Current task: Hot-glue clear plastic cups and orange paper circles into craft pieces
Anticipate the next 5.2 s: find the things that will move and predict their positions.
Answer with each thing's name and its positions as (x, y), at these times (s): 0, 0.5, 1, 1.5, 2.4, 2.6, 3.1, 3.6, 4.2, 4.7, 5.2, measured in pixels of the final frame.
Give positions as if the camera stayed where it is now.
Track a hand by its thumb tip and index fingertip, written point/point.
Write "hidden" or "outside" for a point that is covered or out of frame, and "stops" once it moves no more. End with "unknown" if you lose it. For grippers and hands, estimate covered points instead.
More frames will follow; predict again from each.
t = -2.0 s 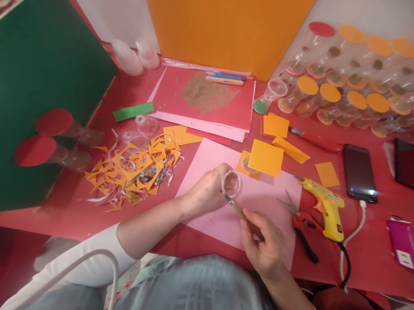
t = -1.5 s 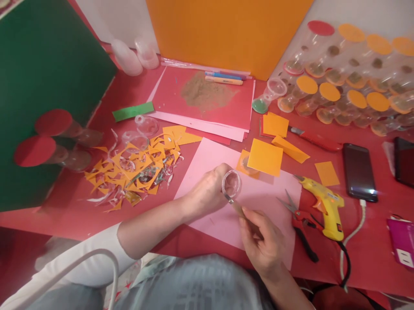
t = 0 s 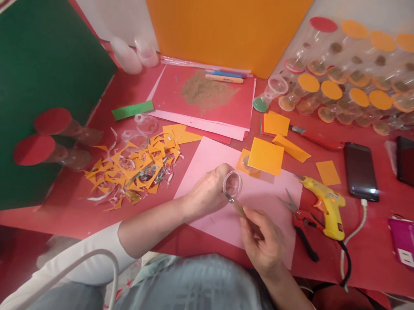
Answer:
clear plastic cup piece: (232, 184) (230, 182) (232, 185) (232, 185) (224, 178) (224, 176) (223, 179) (224, 180) stops
wooden-handled craft knife: (239, 208) (239, 208) (238, 207) (238, 207) (245, 205) (245, 204) (243, 201) (241, 198) stops
left hand: (232, 188)/(230, 183) (233, 189)/(230, 181) (232, 190)/(230, 182) (233, 191)/(230, 183) (230, 184)/(227, 174) (231, 180)/(227, 172) (233, 183)/(222, 175) (230, 184)/(222, 175) (229, 182)/(223, 174) stops
right hand: (247, 217)/(240, 212) (246, 219)/(240, 212) (246, 218)/(239, 211) (246, 217)/(240, 212) (251, 217)/(246, 207) (251, 214)/(245, 206) (251, 212)/(246, 204) (250, 210)/(244, 203) (248, 208)/(243, 202) stops

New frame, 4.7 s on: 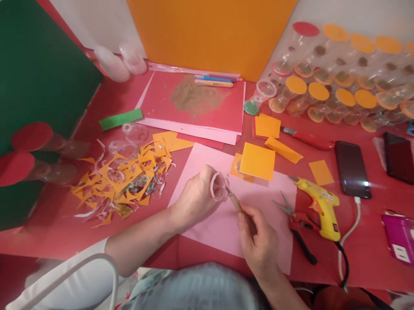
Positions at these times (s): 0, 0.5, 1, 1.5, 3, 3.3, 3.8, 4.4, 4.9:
left hand: (220, 189)/(217, 182) (220, 188)/(216, 182) (222, 189)/(215, 181) (220, 189)/(216, 183) (222, 190)/(216, 183) (222, 189)/(217, 183) (228, 192)/(217, 185) stops

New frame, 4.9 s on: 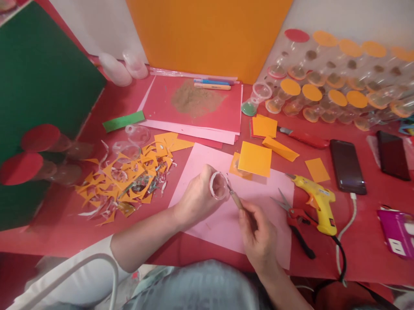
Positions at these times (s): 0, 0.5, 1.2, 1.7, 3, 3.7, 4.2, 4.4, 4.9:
clear plastic cup piece: (219, 185) (220, 186) (216, 183) (217, 185) (210, 176) (222, 201) stops
left hand: (225, 189)/(216, 182) (225, 190)/(217, 182) (225, 186)/(214, 180) (226, 189)/(216, 181) (221, 181)/(208, 173) (230, 211)/(221, 194) (227, 205)/(220, 195) stops
right hand: (244, 210)/(237, 204) (244, 209)/(237, 203) (246, 209)/(238, 205) (244, 211)/(238, 204) (244, 213)/(238, 206) (226, 204)/(234, 205) (228, 198)/(233, 208) (230, 198)/(233, 210) (231, 196)/(236, 214)

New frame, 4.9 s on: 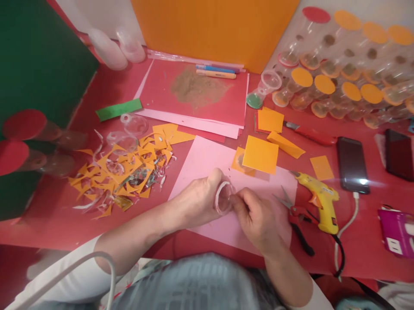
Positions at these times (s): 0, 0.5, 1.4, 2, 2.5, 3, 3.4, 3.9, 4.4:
clear plastic cup piece: (224, 197) (223, 199) (223, 200) (224, 197) (222, 196) (218, 192) (218, 191) (219, 194) (218, 188)
wooden-handled craft knife: (237, 197) (240, 197) (239, 199) (235, 197) (237, 197) (237, 204) (238, 208) stops
left hand: (229, 200)/(220, 189) (229, 214)/(222, 192) (228, 217)/(224, 196) (230, 208)/(222, 189) (230, 210)/(220, 192) (228, 211)/(221, 190) (225, 209)/(223, 192) (227, 210)/(221, 195) (229, 209)/(221, 185)
right hand: (233, 193)/(237, 211) (235, 195)/(243, 217) (234, 199)/(245, 220) (232, 193)/(240, 215) (234, 194)/(242, 216) (234, 201)/(224, 201) (236, 202)/(228, 204) (235, 206)/(230, 209) (233, 201)/(227, 205)

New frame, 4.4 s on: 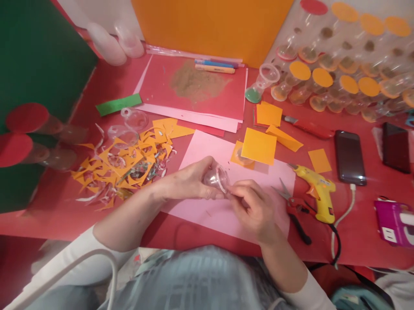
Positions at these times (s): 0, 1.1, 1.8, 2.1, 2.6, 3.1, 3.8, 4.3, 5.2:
clear plastic cup piece: (217, 179) (218, 186) (218, 184) (219, 186) hidden hidden (218, 180) (220, 189) (221, 186)
right hand: (231, 191)/(226, 195) (230, 197)/(229, 205) (232, 196)/(227, 204) (230, 195)/(230, 201) (232, 190)/(226, 192) (235, 193)/(231, 204) (235, 190)/(234, 200) (231, 194)/(236, 211) (235, 190)/(235, 208)

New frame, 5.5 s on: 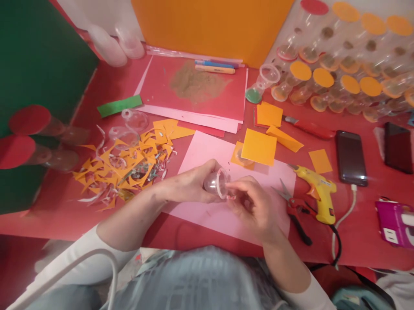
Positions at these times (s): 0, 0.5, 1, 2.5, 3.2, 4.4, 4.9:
wooden-handled craft knife: (238, 197) (236, 202) (237, 199) (236, 206) hidden hidden hidden
left hand: (226, 201)/(217, 181) (219, 202)/(217, 184) (223, 202)/(217, 184) (214, 202)/(214, 187) (214, 210)/(219, 190) (217, 209)/(223, 188) (211, 215)/(223, 191)
right hand: (229, 197)/(227, 194) (228, 198)/(224, 205) (229, 197)/(224, 200) (226, 202)/(222, 208) (220, 204)/(219, 210) (232, 198)/(222, 205) (224, 206)/(224, 212)

